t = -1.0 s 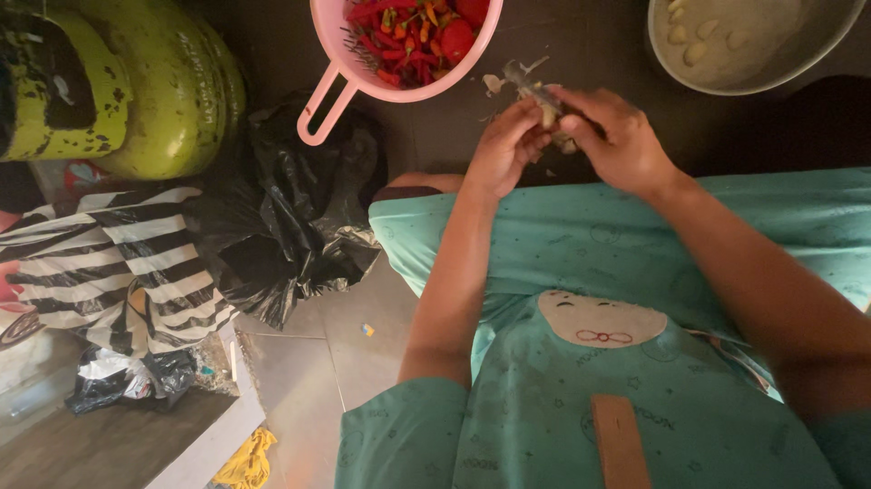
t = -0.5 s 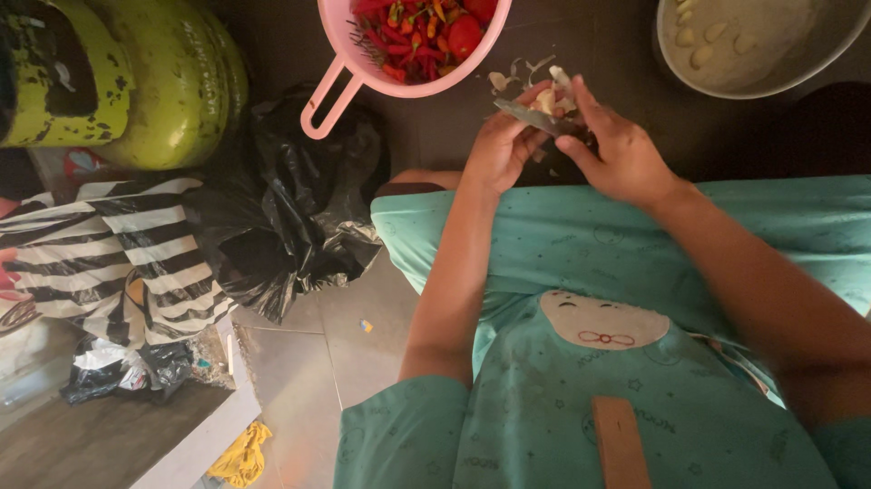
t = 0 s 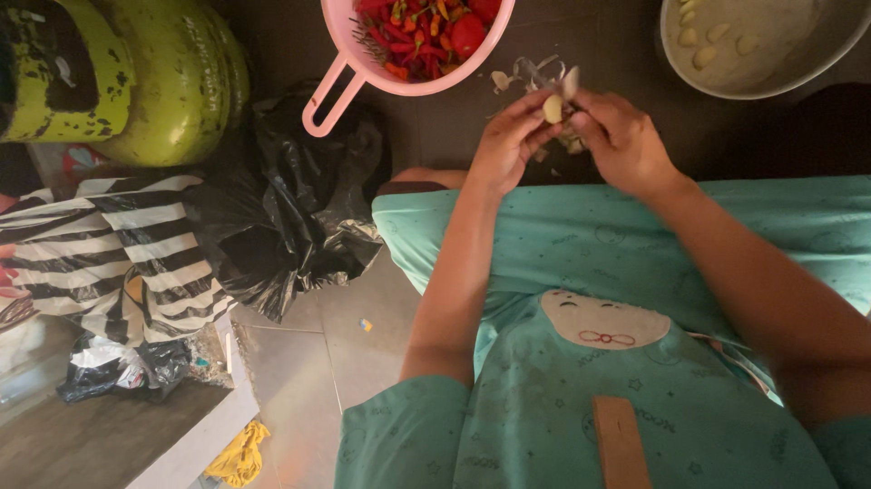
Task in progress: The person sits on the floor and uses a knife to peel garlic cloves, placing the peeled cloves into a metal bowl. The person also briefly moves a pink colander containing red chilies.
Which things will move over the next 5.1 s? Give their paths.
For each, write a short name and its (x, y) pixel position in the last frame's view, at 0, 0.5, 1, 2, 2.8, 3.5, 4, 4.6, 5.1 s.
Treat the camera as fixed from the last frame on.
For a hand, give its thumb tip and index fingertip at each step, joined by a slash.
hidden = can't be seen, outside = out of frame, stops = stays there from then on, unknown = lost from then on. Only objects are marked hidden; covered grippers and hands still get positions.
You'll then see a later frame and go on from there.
small kitchen knife: (547, 117) (547, 113) (541, 122) (594, 83) (792, 20) (599, 63) (627, 68) (635, 77) (631, 77)
garlic clove: (553, 109) (543, 98) (540, 101) (584, 92) (650, 40) hidden hidden hidden hidden
partial garlic bulb: hidden hidden hidden hidden hidden (601, 109) (609, 84) (608, 84) (603, 91)
left hand: (536, 110)/(549, 91) (533, 106)/(544, 82) (530, 106)/(540, 88) (585, 103)/(575, 89) (643, 51)/(650, 20) (590, 127)/(580, 88) (585, 111)/(580, 84) (598, 108)/(587, 79) (578, 98)/(582, 81)
right hand: (574, 122)/(570, 86) (563, 135)/(572, 82) (559, 141)/(553, 100) (601, 98)/(597, 69) (753, 20)/outside (613, 94)/(609, 74) (600, 99)/(605, 103) (608, 85)/(603, 80) (605, 92)/(598, 95)

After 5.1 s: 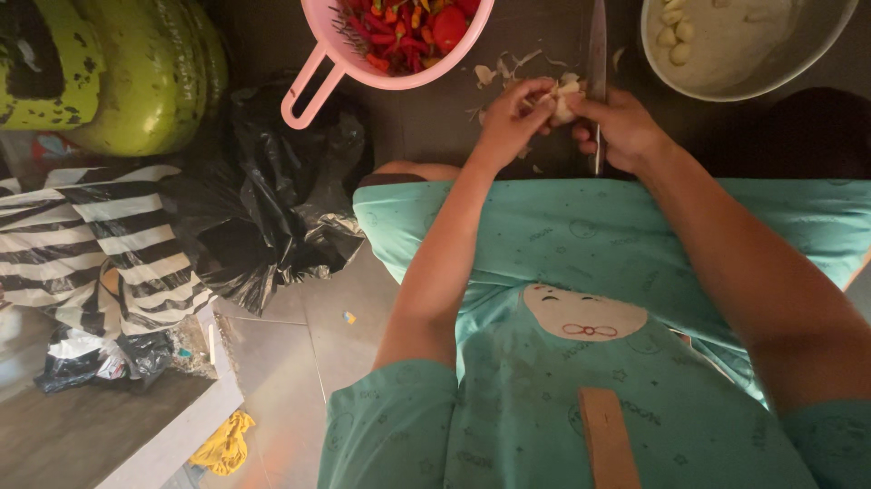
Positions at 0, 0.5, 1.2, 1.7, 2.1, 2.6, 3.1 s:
small kitchen knife: (597, 84) (602, 82) (587, 84) (542, 99) (595, 50) (542, 118) (577, 99)
garlic clove: hidden (537, 114) (538, 80) (533, 77) (548, 99) (540, 93) (548, 108)
left hand: (548, 103)/(552, 86) (565, 117)/(556, 96) (532, 83)/(541, 71) (526, 90)/(537, 69) (540, 103)/(549, 81) (526, 99)/(539, 83) (543, 108)/(554, 95)
right hand: (573, 98)/(567, 101) (570, 99)/(569, 101) (572, 99)/(580, 76) (556, 122)/(554, 74) (596, 83)/(599, 48) (555, 141)/(564, 80) (582, 123)/(581, 77)

